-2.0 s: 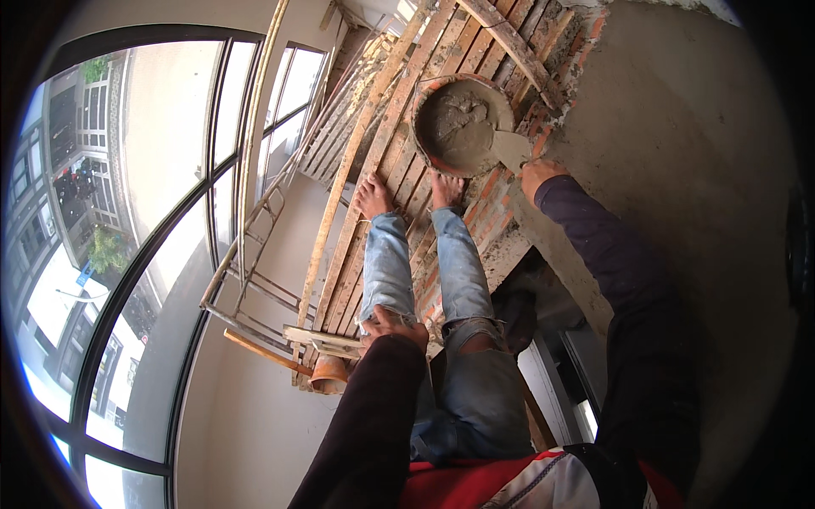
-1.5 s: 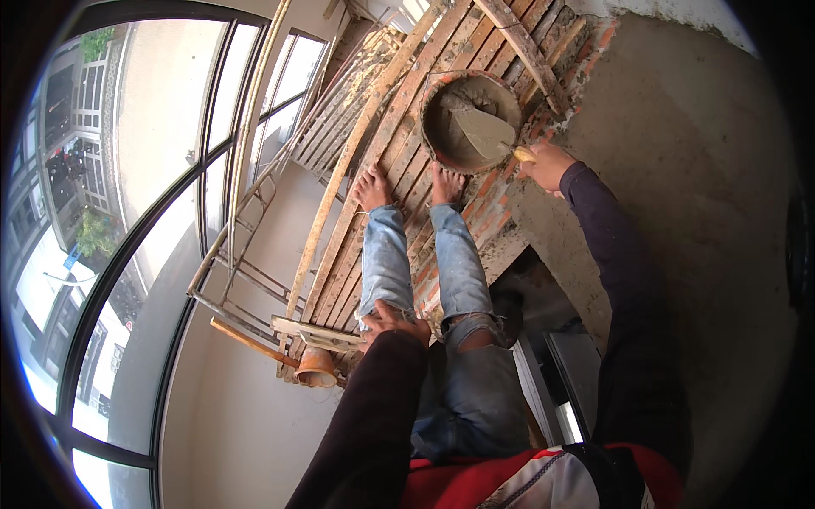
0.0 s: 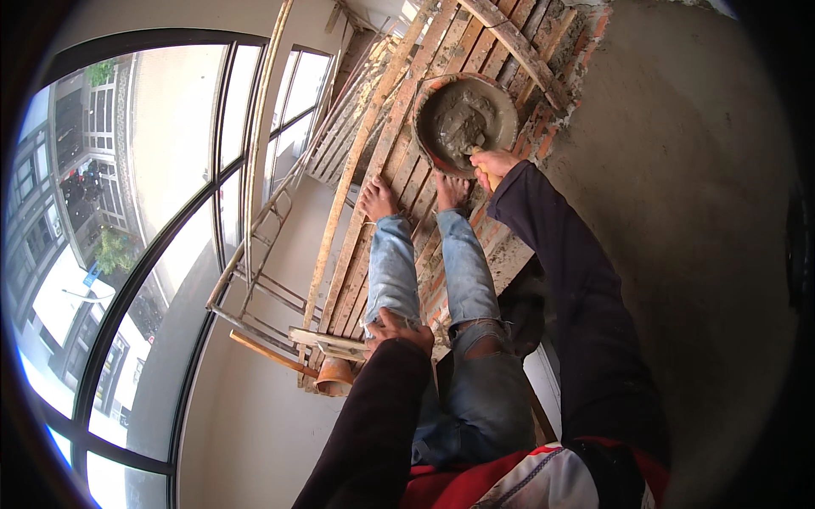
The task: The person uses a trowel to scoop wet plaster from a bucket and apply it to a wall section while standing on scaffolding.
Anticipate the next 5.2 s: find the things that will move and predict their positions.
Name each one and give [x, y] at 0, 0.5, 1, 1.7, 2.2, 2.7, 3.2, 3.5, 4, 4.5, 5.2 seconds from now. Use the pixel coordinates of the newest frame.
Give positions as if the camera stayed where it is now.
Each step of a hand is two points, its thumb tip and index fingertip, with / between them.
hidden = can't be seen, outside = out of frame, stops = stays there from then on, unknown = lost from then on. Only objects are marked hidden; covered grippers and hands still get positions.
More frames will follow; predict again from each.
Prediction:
pointed trowel with wooden handle: [475, 141] [477, 136] [482, 133] [496, 142] [483, 145] [476, 153] [472, 143] [502, 134] [477, 155] [477, 157] [666, 64]
left hand: [417, 332]/[377, 312] [414, 334]/[374, 313] [413, 335]/[372, 314] [413, 336]/[372, 313] [408, 333]/[368, 312] [407, 333]/[367, 311] [406, 334]/[367, 311] [407, 333]/[367, 312] [390, 321]/[368, 314] [382, 183]/[373, 180] [381, 183]/[366, 180]
right hand: [473, 168]/[473, 175] [475, 166]/[476, 168] [482, 172]/[485, 170] [501, 180]/[512, 179] [499, 184]/[507, 174] [498, 186]/[498, 181] [492, 170]/[492, 169] [514, 170]/[515, 164] [485, 195]/[493, 197] [481, 193]/[492, 198] [667, 96]/[665, 108]

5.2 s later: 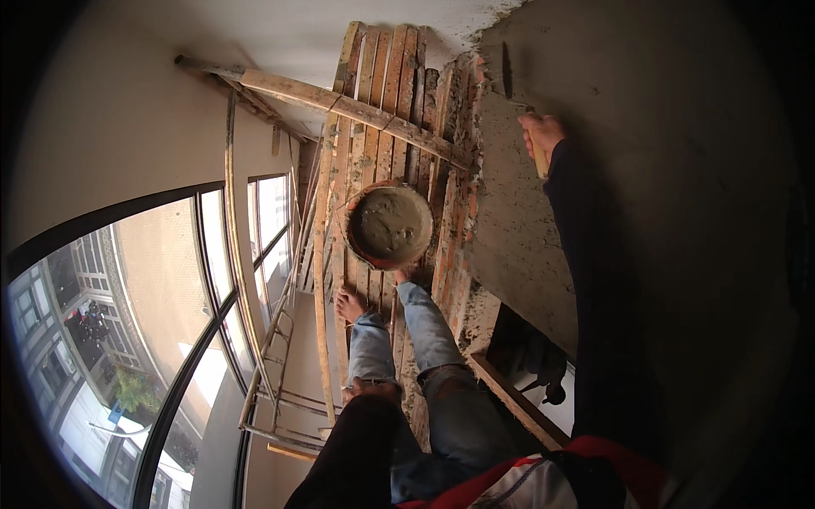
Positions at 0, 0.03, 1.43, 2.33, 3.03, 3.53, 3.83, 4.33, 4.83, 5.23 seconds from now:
pointed trowel with wooden handle: [509, 92] [544, 90] [397, 236] [478, 158] [401, 241] [398, 220] [387, 130] [503, 112] [401, 233] [403, 245]
left hand: [349, 289]/[337, 290] [351, 289]/[337, 291] [361, 311]/[346, 318] [395, 387]/[354, 372] [408, 374]/[367, 360] [403, 369]/[364, 356] [393, 371]/[364, 361] [400, 368]/[365, 354] [402, 375]/[362, 358] [398, 376]/[360, 358]
right hand: [522, 120]/[526, 131] [542, 117]/[545, 129] [418, 259]/[427, 255] [475, 203]/[480, 203] [415, 265]/[419, 259] [419, 243]/[427, 239] [427, 144]/[433, 149] [494, 151]/[496, 157] [410, 258]/[415, 256] [420, 267]/[426, 265]

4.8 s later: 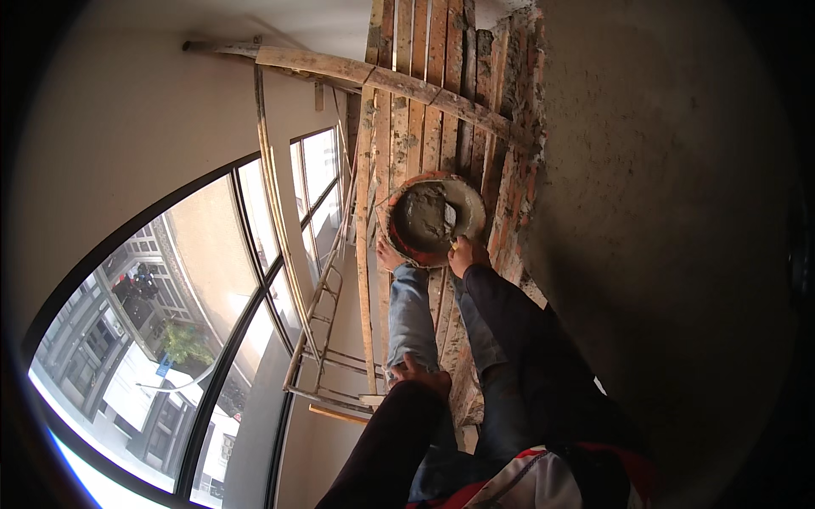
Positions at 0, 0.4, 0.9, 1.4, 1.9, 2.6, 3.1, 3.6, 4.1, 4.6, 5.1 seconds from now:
pointed trowel with wooden handle: [451, 221] [452, 230] [449, 163] [633, 101] [454, 214] [445, 229] [678, 57] [477, 233] [450, 231] [440, 272] [738, 194]
left hand: [438, 380]/[402, 358] [435, 379]/[399, 357] [432, 363]/[394, 345] [431, 358]/[401, 348] [437, 374]/[402, 357] [434, 360]/[399, 344] [431, 354]/[400, 340] [441, 367]/[404, 354] [439, 374]/[401, 359] [431, 350]/[397, 340] [416, 375]/[384, 358]
right hand: [459, 250]/[464, 246] [469, 256]/[476, 252] [512, 187]/[519, 189] [614, 167]/[615, 166] [461, 239]/[466, 237] [470, 258]/[480, 249] [666, 95]/[668, 101] [492, 264]/[500, 251] [466, 257]/[474, 247] [482, 310]/[492, 300] [716, 237]/[713, 246]

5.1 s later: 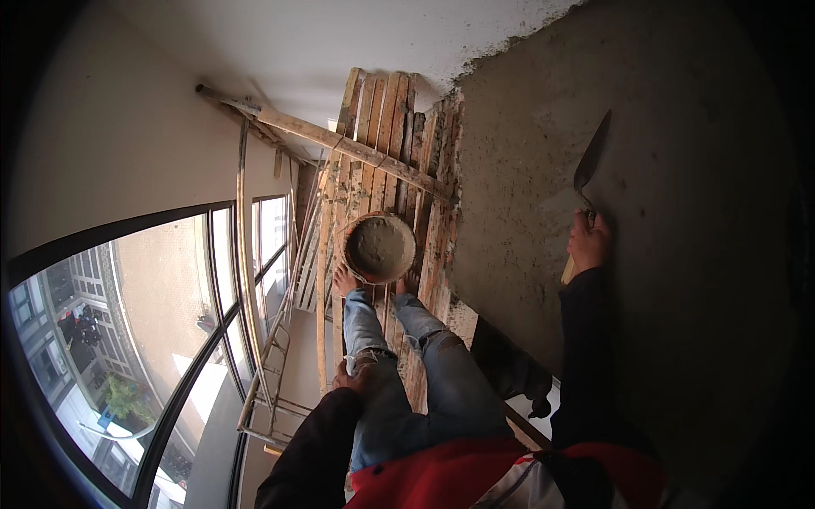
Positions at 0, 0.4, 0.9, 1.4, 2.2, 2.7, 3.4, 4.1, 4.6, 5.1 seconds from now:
pointed trowel with wooden handle: [582, 179] [433, 264] [386, 264] [390, 254] [520, 168] [391, 250] [393, 218] [525, 168] [394, 248] [393, 258]
left hand: [369, 368]/[341, 361] [393, 374]/[358, 362] [390, 375]/[357, 364] [386, 363]/[353, 354] [388, 354]/[354, 346] [391, 365]/[359, 359] [380, 355]/[351, 346] [381, 352]/[352, 342] [392, 366]/[360, 361] [386, 362]/[357, 359]
right hand: [571, 211]/[572, 218] [444, 285]/[454, 275] [395, 280]/[400, 275] [405, 275]/[410, 268] [514, 207]/[518, 209] [400, 269]/[405, 269] [415, 244]/[424, 241] [514, 210]/[520, 209] [399, 266]/[404, 267] [406, 277]/[414, 269]

